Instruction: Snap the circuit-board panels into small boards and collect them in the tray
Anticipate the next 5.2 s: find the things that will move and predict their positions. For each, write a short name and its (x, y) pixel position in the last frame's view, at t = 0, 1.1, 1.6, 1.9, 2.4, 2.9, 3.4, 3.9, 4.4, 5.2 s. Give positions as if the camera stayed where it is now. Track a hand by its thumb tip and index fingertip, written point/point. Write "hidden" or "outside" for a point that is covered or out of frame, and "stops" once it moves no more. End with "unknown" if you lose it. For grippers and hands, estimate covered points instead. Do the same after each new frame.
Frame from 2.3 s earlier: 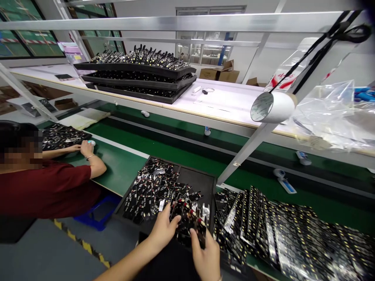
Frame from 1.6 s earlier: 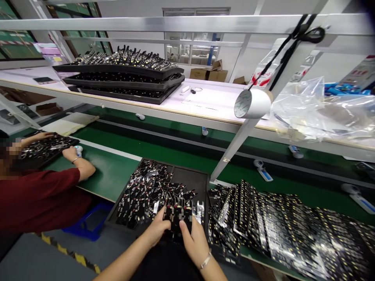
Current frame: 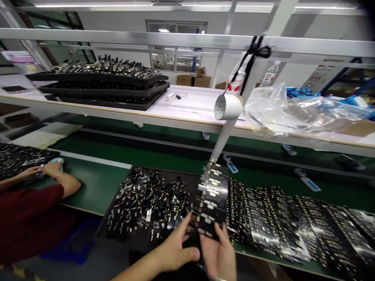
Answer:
black circuit-board panel: (211, 200) (167, 234) (171, 231) (167, 236) (163, 219) (166, 214) (176, 220) (179, 217) (179, 212) (187, 213)
left hand: (195, 250)/(195, 219) (155, 233)/(153, 221) (160, 247)/(159, 223) (156, 240)/(158, 226) (156, 227)/(154, 211) (168, 223)/(163, 215) (177, 230)/(173, 220) (178, 219)/(170, 211) (174, 214)/(168, 209) (183, 221)/(176, 212)

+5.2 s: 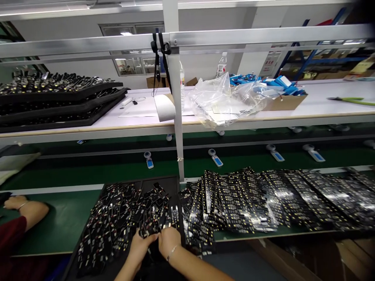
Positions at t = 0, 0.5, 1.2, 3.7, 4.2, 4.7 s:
black circuit-board panel: hidden (238, 199) (243, 196) (148, 245) (141, 237) (151, 233)
left hand: (156, 232)/(151, 224) (135, 231)/(131, 221) (156, 235)/(159, 228) (141, 251)/(140, 241) (141, 251)/(139, 239) (149, 241)/(145, 230)
right hand: (160, 232)/(163, 236) (235, 228)/(233, 206) (248, 209)/(247, 204) unknown

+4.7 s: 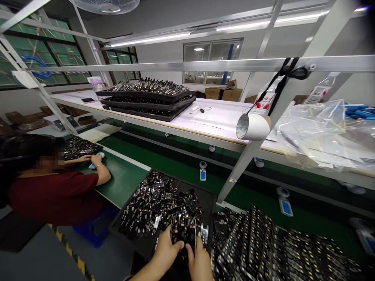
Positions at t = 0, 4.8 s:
left hand: (182, 243)/(181, 229) (150, 243)/(150, 232)

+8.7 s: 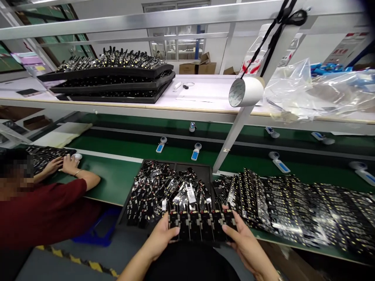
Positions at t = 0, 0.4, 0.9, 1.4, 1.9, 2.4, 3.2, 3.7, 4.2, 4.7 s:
black circuit-board panel: (200, 225) (192, 222) (191, 218) (190, 216) (187, 214) (183, 214) (193, 193) (193, 198) hidden hidden
black circuit-board panel: hidden hidden hidden hidden hidden hidden hidden (267, 199) (278, 197) (214, 217)
left hand: (181, 229)/(180, 212) (176, 224)/(170, 207) (175, 214)/(172, 203) (181, 217)/(176, 204) (186, 219)/(180, 207) (184, 220)/(179, 207) (188, 199)/(186, 184) (183, 193)/(178, 181) (190, 225)/(189, 210) (196, 226)/(197, 213)
right hand: (225, 222)/(223, 206) (211, 222)/(214, 207) unknown

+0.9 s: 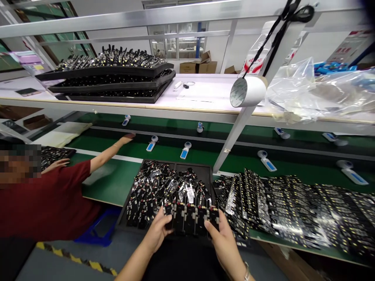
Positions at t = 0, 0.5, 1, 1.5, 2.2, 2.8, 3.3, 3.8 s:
black circuit-board panel: (191, 219) (191, 217) (187, 215) (183, 214) (193, 194) (193, 199) hidden hidden
black circuit-board panel: hidden hidden hidden hidden hidden (268, 199) (279, 198) (215, 219)
left hand: (175, 216)/(173, 204) (181, 218)/(176, 204) (186, 220)/(180, 208) (185, 221)/(180, 208) (189, 199)/(187, 184) (183, 193)/(178, 181) (190, 226)/(189, 211) (197, 228)/(198, 214)

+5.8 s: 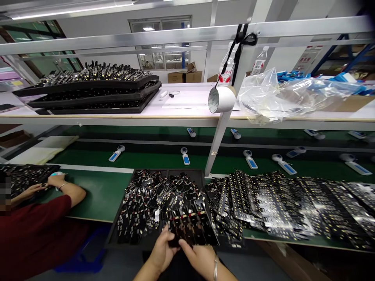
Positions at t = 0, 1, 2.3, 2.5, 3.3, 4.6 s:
black circuit-board panel: (191, 226) (181, 221) (167, 223) (168, 217) (179, 215) hidden
black circuit-board panel: hidden hidden hidden hidden (263, 197) (194, 249)
left hand: (178, 231)/(179, 222) (175, 228)/(172, 216) (171, 234)/(166, 229) (164, 222)/(161, 217) (150, 225)/(142, 217) (172, 245)/(165, 232)
right hand: (180, 245)/(181, 250) (186, 228)/(187, 241) (174, 230)/(176, 240) (181, 220)/(183, 234) (266, 206)/(266, 202) (213, 251)/(213, 245)

